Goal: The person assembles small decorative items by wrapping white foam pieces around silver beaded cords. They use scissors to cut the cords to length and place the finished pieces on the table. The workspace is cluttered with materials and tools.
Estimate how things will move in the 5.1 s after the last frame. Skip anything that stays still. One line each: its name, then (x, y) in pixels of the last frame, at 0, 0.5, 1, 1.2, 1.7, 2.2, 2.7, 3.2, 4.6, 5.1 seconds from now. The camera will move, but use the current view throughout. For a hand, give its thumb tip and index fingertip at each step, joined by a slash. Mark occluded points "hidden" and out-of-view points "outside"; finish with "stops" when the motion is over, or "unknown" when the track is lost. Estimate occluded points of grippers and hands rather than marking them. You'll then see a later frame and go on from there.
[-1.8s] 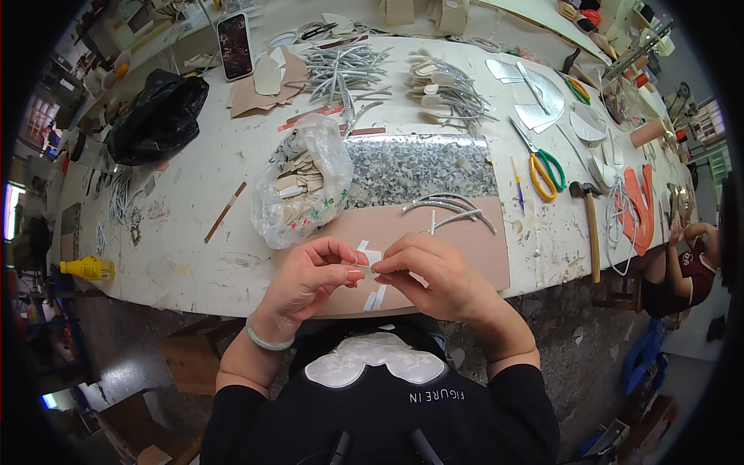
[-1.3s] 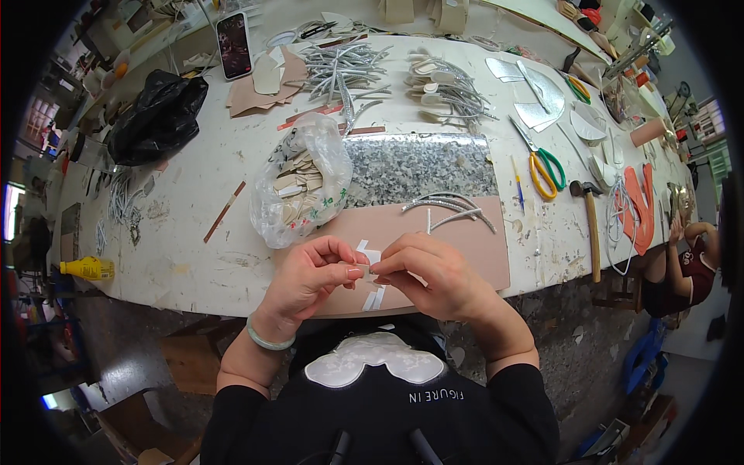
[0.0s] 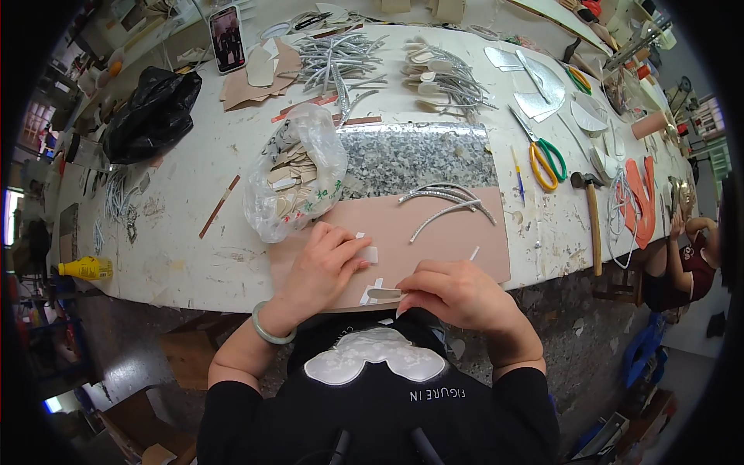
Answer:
short silver cord with foam tab: (395, 293) (396, 239) (390, 256) (396, 263) (403, 242) (389, 259) (387, 260) (386, 262) (458, 114) hidden
white foam tab: (367, 253) (370, 244) (353, 243) (346, 243) (330, 243) (362, 263) (361, 265) (363, 264) hidden hidden
left hand: (360, 261)/(364, 241) (363, 253)/(366, 240) (352, 244)/(353, 221) (356, 254)/(363, 226) (319, 238)/(333, 225) (347, 252)/(366, 242) (359, 270)/(367, 250) (362, 264)/(368, 248) (388, 257)/(385, 232) (366, 260)/(364, 235)
right hand: (409, 305)/(408, 292) (375, 255)/(378, 231) (377, 266)/(371, 234) (384, 270)/(374, 249) (397, 259)/(391, 227) (390, 271)/(399, 250) (391, 268)/(402, 251) (386, 271)/(404, 259) (494, 128)/(479, 126) (597, 195)/(601, 194)

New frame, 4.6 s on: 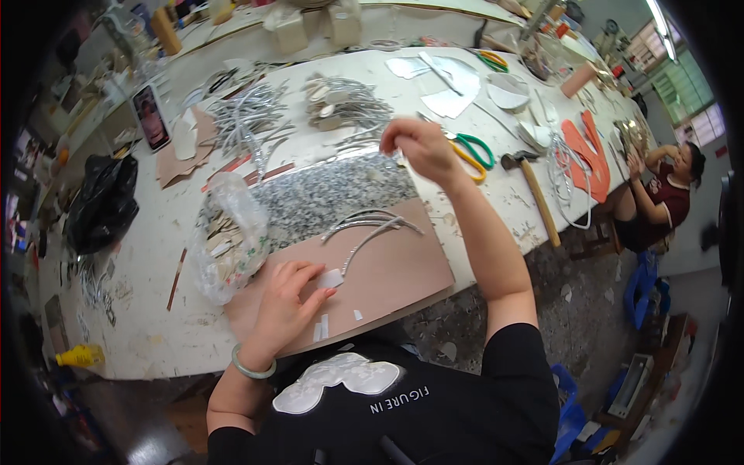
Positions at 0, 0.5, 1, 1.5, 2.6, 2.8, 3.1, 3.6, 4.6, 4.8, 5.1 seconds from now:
scissors with green and yellow handles: (465, 151) (465, 151) (465, 151) (457, 145) (580, 184) (569, 181) (584, 165) (557, 141) (568, 78) (571, 135) (439, 271)
long silver beaded cord: (567, 177) (567, 177) (568, 169) (572, 176) (560, 174) (552, 173) (554, 169) (546, 174) (551, 147) (556, 164) (504, 198)
white foam tab: (331, 278) (317, 284) stops
left hand: (329, 292)/(320, 270) (312, 299)/(303, 278) (282, 285)/(274, 264) (313, 260)/(308, 240) (353, 248)/(354, 230) (372, 255)/(373, 235) (369, 260)/(370, 241) (325, 261)/(327, 243) (360, 285)/(361, 266) (379, 282)/(384, 266) (404, 290)/(414, 285)
right hand: (399, 143)/(383, 146) (535, 168)/(540, 166) (544, 161)/(557, 160) (467, 171)/(473, 150) (570, 188)/(585, 183) (560, 192)/(574, 187) (572, 174)/(587, 172) (552, 152)/(566, 147) (567, 100)/(570, 69) (542, 149)/(541, 100) (441, 277)/(427, 241)

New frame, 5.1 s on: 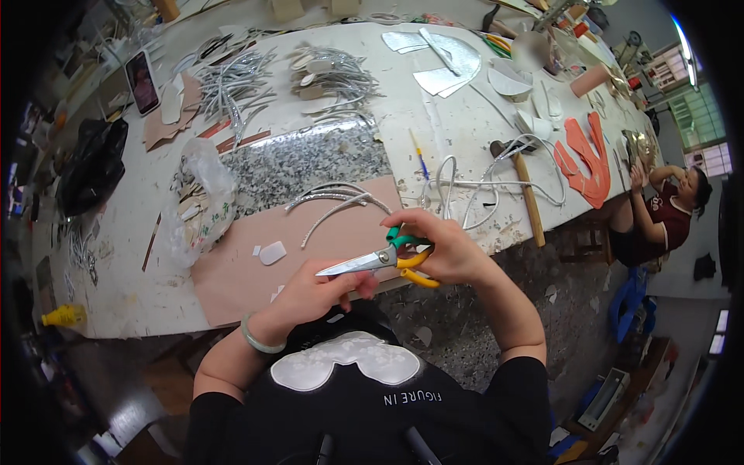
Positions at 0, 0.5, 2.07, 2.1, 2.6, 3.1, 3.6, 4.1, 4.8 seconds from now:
scissors with green and yellow handles: (393, 256) (347, 193) (424, 293) (416, 294) (440, 271) (424, 277) (413, 318) (410, 306) (431, 275)
long silver beaded cord: (482, 186) (470, 193) (467, 201) (468, 202) (471, 207) (468, 209) (465, 210) (460, 210) (466, 206)
short silver beaded cord: (329, 214) (329, 214) (387, 272) (390, 274) (392, 287) (376, 287) (363, 289) (359, 293) (353, 279)
left hand: (360, 271)/(374, 267) (360, 282)/(373, 289) (361, 288)/(373, 288) (362, 291)/(375, 290) (358, 307)/(369, 304) (373, 290)/(376, 303) (359, 291)/(362, 305) (357, 294)/(360, 308) (351, 283)/(366, 289)
right hand: (401, 262)/(388, 222) (362, 200)/(351, 169) (394, 312)/(415, 276) (390, 307)/(412, 274) (399, 278)/(428, 251) (400, 299)/(422, 261) (412, 332)/(402, 317) (403, 321)/(405, 317) (399, 294)/(414, 248)

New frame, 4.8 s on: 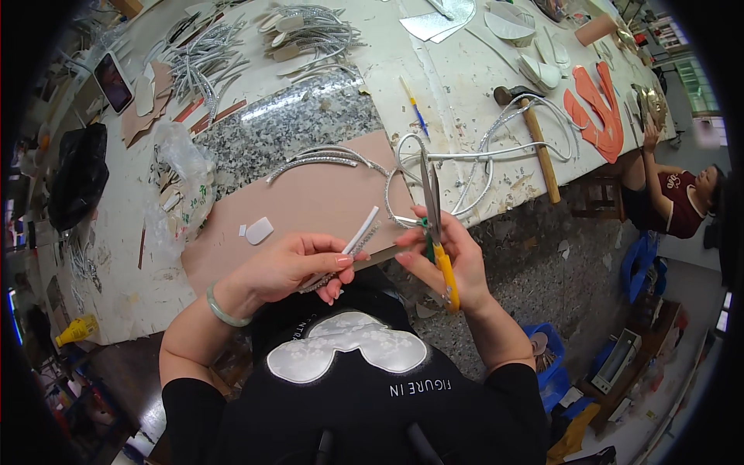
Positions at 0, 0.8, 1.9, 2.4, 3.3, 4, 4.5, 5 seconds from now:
scissors with green and yellow handles: (437, 242) (421, 217) (445, 227) (473, 236) (470, 231) (451, 299) (425, 287) (421, 286)
long silver beaded cord: (467, 163) (467, 163) (482, 159) (460, 165) (452, 163) (464, 169) stops
short silver beaded cord: (349, 251) (304, 161) (278, 172) stops
short silver beaded cord: (355, 242) (322, 158) (422, 221) (412, 226) (403, 248) (367, 255) (358, 268) (356, 267)
left hand: (346, 257)/(364, 261) (299, 177)/(301, 157) (414, 196)/(430, 201) (415, 228)/(426, 235) (410, 252)/(417, 257) (365, 265)/(374, 274) (358, 277)/(365, 285) (354, 275)/(361, 283)
right hand: (402, 264)/(416, 211) (421, 231)/(433, 188) (424, 220)/(438, 183) (437, 243)/(459, 205) (427, 232)/(463, 197) (439, 309)/(440, 290) (411, 294)/(418, 297) (407, 295)/(416, 296)

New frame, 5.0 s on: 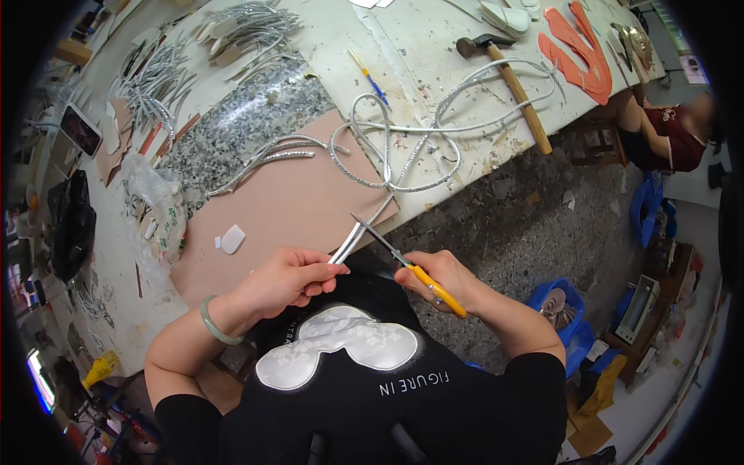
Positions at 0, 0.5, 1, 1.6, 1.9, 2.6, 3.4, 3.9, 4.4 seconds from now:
scissors with green and yellow handles: (410, 266) (403, 276) (392, 281) (390, 279) (403, 275) (367, 244) (348, 257) (362, 261) (376, 263)
long silver beaded cord: (425, 134) (419, 137) (414, 137) (411, 147) stops
short silver beaded cord: (337, 257) (323, 257) (331, 257) (332, 270) (321, 264) (262, 183) (249, 195) stops
short silver beaded cord: hidden hidden hidden (326, 281) (311, 284) (233, 227) (278, 297) (289, 293) (298, 288)
left hand: (335, 267)/(345, 273) (325, 268)/(328, 261) (329, 268)/(334, 249) (322, 286)/(326, 268) (300, 287)/(293, 270) (233, 242)/(233, 207) (275, 278)/(292, 254) (292, 280)/(306, 261) (307, 274)/(319, 253)
right hand: (396, 278)/(408, 276) (387, 290)/(395, 284) (377, 300)/(385, 276) (371, 302)/(374, 275) (371, 311)/(370, 252) (352, 271)/(379, 207) (347, 278)/(351, 218) (353, 286)/(356, 225) (367, 283)/(383, 234)

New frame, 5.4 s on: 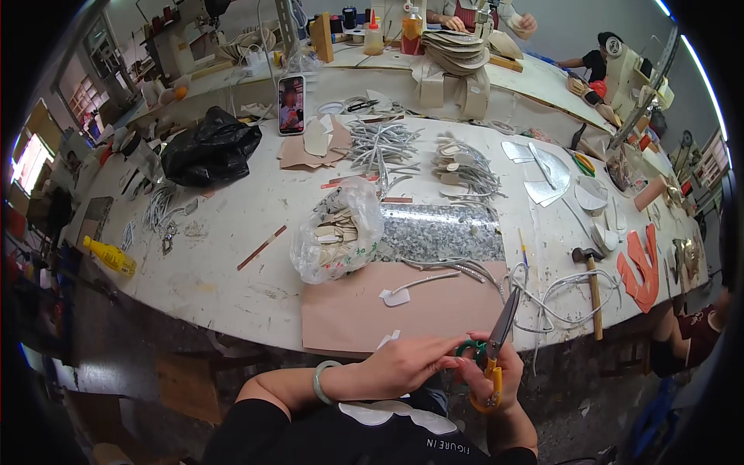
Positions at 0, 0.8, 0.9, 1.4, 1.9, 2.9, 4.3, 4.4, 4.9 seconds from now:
scissors with green and yellow handles: (489, 352) (478, 343) (477, 342) (477, 344) (477, 345) (501, 359) (524, 373) (514, 374) (505, 367)
short silver beaded cord: (421, 281) (421, 281) (421, 281) (421, 281) (421, 281) (421, 281) (466, 339) (461, 348) (458, 361)
short silver beaded cord: hidden (418, 345) (419, 344) (421, 346) (424, 343) (437, 331) (422, 242) stops
left hand: (446, 363)/(462, 339) (428, 335)/(441, 325) (428, 336)/(441, 327) (430, 340)/(443, 329) (433, 338)/(442, 339) (436, 331)/(448, 320) (484, 323)/(496, 321) (479, 329)/(491, 326) (475, 339)/(488, 336)
right hand: (463, 364)/(474, 333) (459, 362)/(498, 317) (459, 361)/(498, 317) (456, 365)/(491, 320) (452, 369)/(488, 323) (479, 364)/(503, 337) (507, 390)/(526, 352) (485, 386)/(526, 348) (475, 386)/(525, 346)

